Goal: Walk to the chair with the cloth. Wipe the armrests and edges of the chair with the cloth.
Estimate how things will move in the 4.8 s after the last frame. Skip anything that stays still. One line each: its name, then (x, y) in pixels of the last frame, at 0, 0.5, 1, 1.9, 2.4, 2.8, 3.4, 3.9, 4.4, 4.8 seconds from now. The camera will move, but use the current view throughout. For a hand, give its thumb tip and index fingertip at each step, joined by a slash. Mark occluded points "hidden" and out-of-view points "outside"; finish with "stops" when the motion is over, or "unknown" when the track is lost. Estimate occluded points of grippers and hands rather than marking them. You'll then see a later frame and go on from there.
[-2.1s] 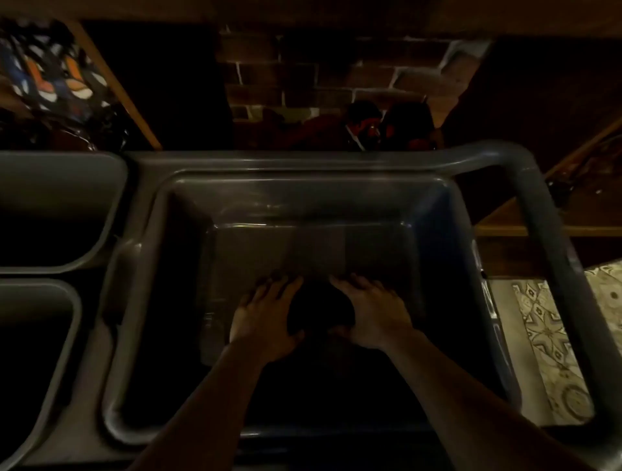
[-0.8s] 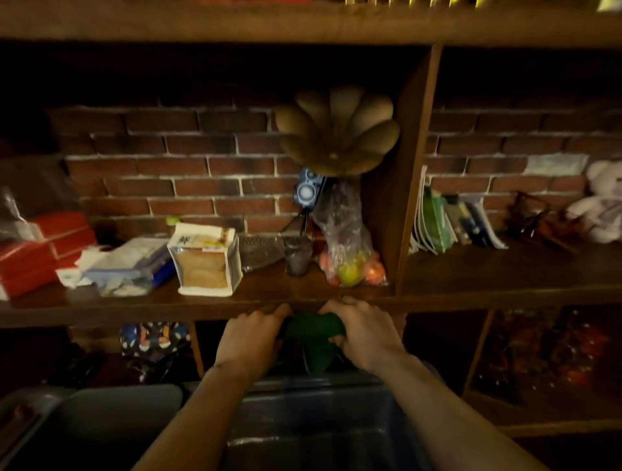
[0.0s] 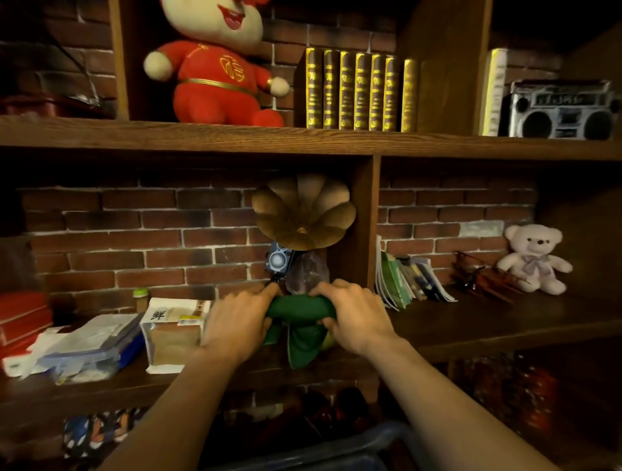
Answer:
green cloth: (301, 320) (529, 371) outside outside outside outside outside outside outside outside
left hand: (272, 315)/(278, 288) (483, 360)/(501, 334) outside outside outside outside outside outside outside outside
right hand: (321, 320)/(309, 292) (558, 384)/(547, 341) outside outside outside outside outside outside outside outside

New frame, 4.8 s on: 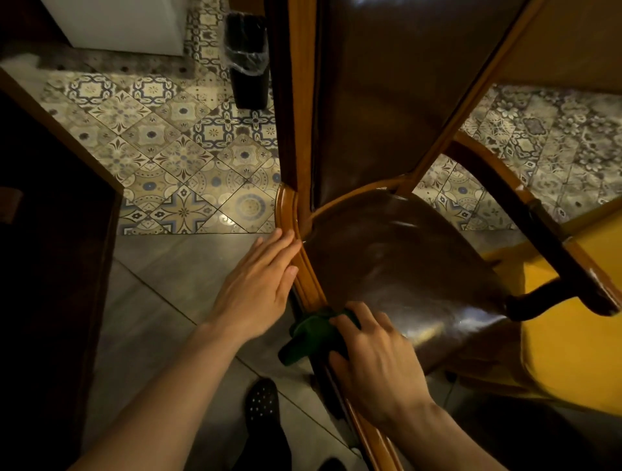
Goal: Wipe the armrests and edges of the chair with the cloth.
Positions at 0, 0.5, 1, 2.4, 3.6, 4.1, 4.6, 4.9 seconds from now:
green cloth: (315, 337) (358, 408) (377, 444) outside outside outside (557, 200) (542, 204)
left hand: (294, 263)/(297, 236) (368, 357)/(371, 324) (376, 356)/(379, 318) outside/(608, 469) outside outside (543, 221)/(542, 193) (538, 203)/(535, 179)
right hand: (324, 349)/(327, 317) (359, 454)/(352, 395) outside/(384, 437) outside outside outside (578, 207)/(563, 191) (552, 216)/(543, 199)

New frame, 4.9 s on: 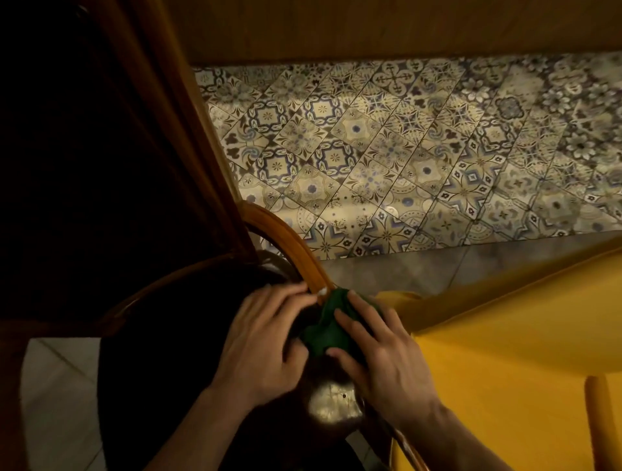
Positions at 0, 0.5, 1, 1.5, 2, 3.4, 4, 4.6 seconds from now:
green cloth: (331, 325) (333, 314) (327, 308) (316, 280) (320, 271) (392, 402) (409, 440) outside
left hand: (303, 339)/(315, 294) (318, 239)/(321, 213) (312, 227)/(319, 206) (313, 225)/(320, 205) (311, 226)/(319, 206) (385, 358)/(396, 318) (384, 355)/(394, 317) (415, 388)/(418, 339)
right hand: (332, 350)/(342, 312) (331, 341)/(341, 304) (327, 321)/(338, 298) (313, 289)/(326, 276) (331, 258)/(341, 253) (385, 434)/(393, 396) outside/(419, 442) outside

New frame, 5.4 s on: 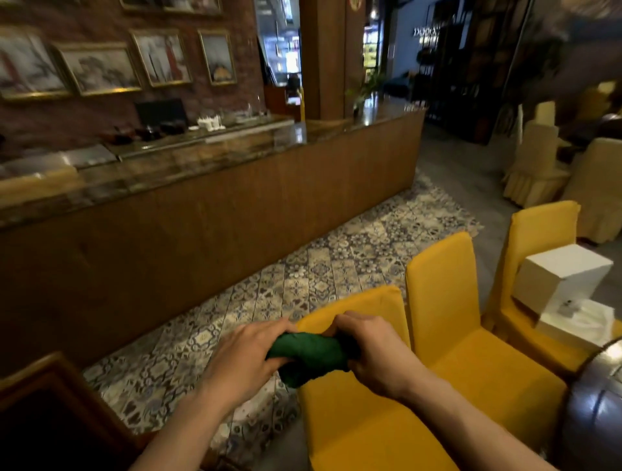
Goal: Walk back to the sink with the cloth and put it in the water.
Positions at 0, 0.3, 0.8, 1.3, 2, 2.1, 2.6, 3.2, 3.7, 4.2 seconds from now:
green cloth: (311, 354) (310, 296) (280, 275) outside hidden hidden hidden hidden hidden hidden
left hand: (293, 358)/(298, 335) (276, 284)/(282, 274) (240, 260)/(247, 252) outside unknown
right hand: (342, 360)/(328, 342) (352, 281)/(336, 273) (327, 253)/(313, 238) outside unknown

